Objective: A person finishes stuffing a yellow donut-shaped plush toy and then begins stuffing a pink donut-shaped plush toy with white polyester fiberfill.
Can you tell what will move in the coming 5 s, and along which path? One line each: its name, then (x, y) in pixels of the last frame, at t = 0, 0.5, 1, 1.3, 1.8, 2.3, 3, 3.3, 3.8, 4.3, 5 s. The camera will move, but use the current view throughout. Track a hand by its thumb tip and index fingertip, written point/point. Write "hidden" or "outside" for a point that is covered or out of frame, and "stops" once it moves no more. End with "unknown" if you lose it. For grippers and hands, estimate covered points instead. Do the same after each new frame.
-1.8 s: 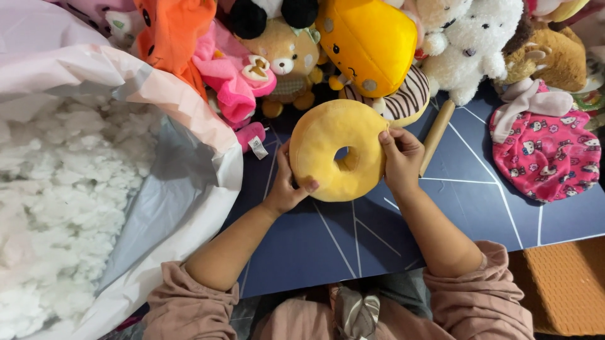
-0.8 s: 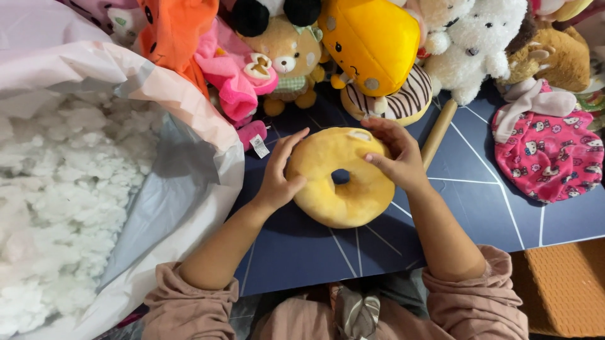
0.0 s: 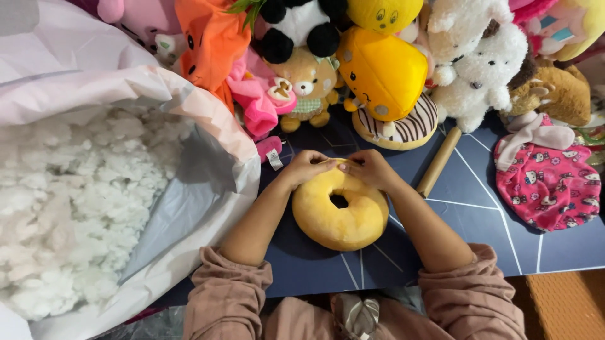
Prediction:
left hand: (338, 166)/(333, 162) (336, 169)/(332, 164) (340, 169)/(336, 165) (336, 172)/(333, 167) (338, 169)/(332, 165) (338, 173)/(333, 168) (340, 184)/(334, 171) (335, 186)/(333, 175) (340, 171)/(335, 166) (342, 177)/(340, 170) (341, 177)/(337, 171)
right hand: (340, 172)/(344, 168) (339, 167)/(334, 161) (339, 171)/(336, 172) (341, 171)/(346, 157) (342, 167)/(345, 170) (341, 171)/(344, 166) (339, 190)/(342, 172) (337, 190)/(343, 176) (340, 179)/(337, 160) (341, 192)/(338, 183) (340, 187)/(338, 170)

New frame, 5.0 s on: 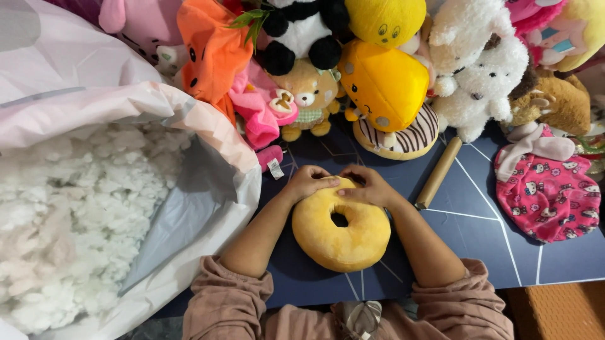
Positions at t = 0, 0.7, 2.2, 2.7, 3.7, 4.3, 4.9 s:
yellow donut plush with pink sprinkled top: (340, 223) (341, 225) (340, 215) (340, 217) (340, 212) (347, 175) (344, 176)
left hand: (339, 185)/(335, 179) (342, 187)/(338, 180) (337, 181)/(333, 172) (336, 179)/(332, 175) (330, 167)/(328, 153) (330, 171)/(322, 134) (302, 143)/(331, 152)
right hand: (339, 195)/(336, 178) (339, 199)/(333, 188) (345, 186)/(346, 181) (346, 174)/(346, 179) (347, 174)/(350, 173) (387, 156)/(385, 153) (381, 147)/(384, 140)

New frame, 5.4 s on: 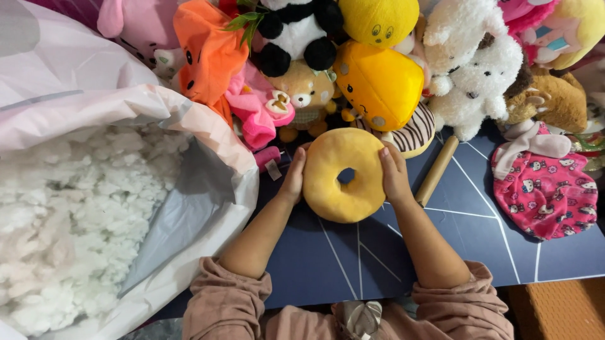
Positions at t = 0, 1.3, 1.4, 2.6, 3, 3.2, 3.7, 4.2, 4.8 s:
left hand: (304, 146)/(320, 141) (323, 172)/(325, 147) (305, 154)/(326, 146) (289, 147)/(325, 154) (295, 150)/(325, 148) (289, 155)/(329, 160) (292, 153)/(334, 162) (289, 149)/(330, 157) (292, 144)/(332, 152)
right hand: (380, 147)/(366, 142) (407, 134)/(363, 137) (409, 134)/(364, 137) (401, 145)/(356, 146) (405, 144)/(359, 145) (406, 138)/(359, 139) (412, 143)/(363, 144) (410, 142)/(359, 143) (406, 134)/(359, 136)

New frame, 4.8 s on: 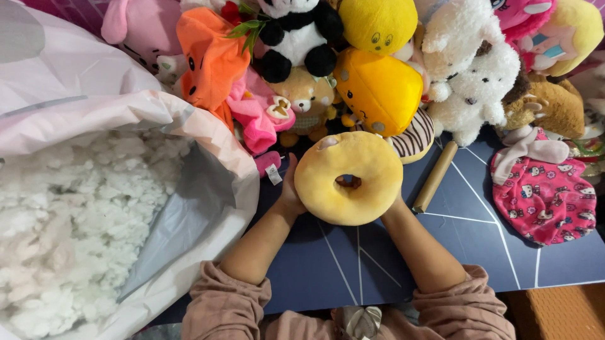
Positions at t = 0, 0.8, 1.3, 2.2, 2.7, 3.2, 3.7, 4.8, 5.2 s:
yellow donut plush with pink sprinkled top: (348, 178) (350, 180) (348, 181) (333, 176) (337, 180) (327, 179) (325, 160) (338, 163) (341, 165)
left hand: (290, 151)/(330, 159) (301, 177)/(325, 149) (322, 178)/(325, 150) (321, 159)/(311, 140) (318, 163)/(312, 145) (304, 152)/(312, 145) (282, 150)/(293, 134) (320, 172)/(299, 137) (325, 175)/(302, 138)
right hand: (404, 141)/(357, 143) (405, 139)/(362, 145) (398, 142)/(358, 148) (400, 144)/(359, 144) (390, 166)/(354, 163) (343, 230)/(330, 182) (347, 205)/(368, 146) (358, 186)/(374, 141) (358, 171)/(375, 146)

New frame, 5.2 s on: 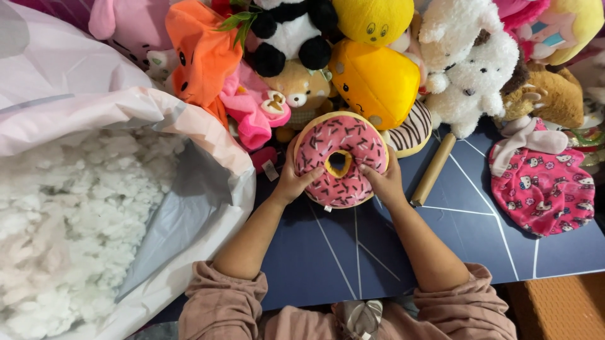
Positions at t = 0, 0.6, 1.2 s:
left hand: (323, 171)/(300, 134) (321, 161)/(303, 136) (317, 157)/(307, 141)
right hand: (356, 166)/(374, 140) (359, 170)/(369, 134) (372, 181)/(355, 151)

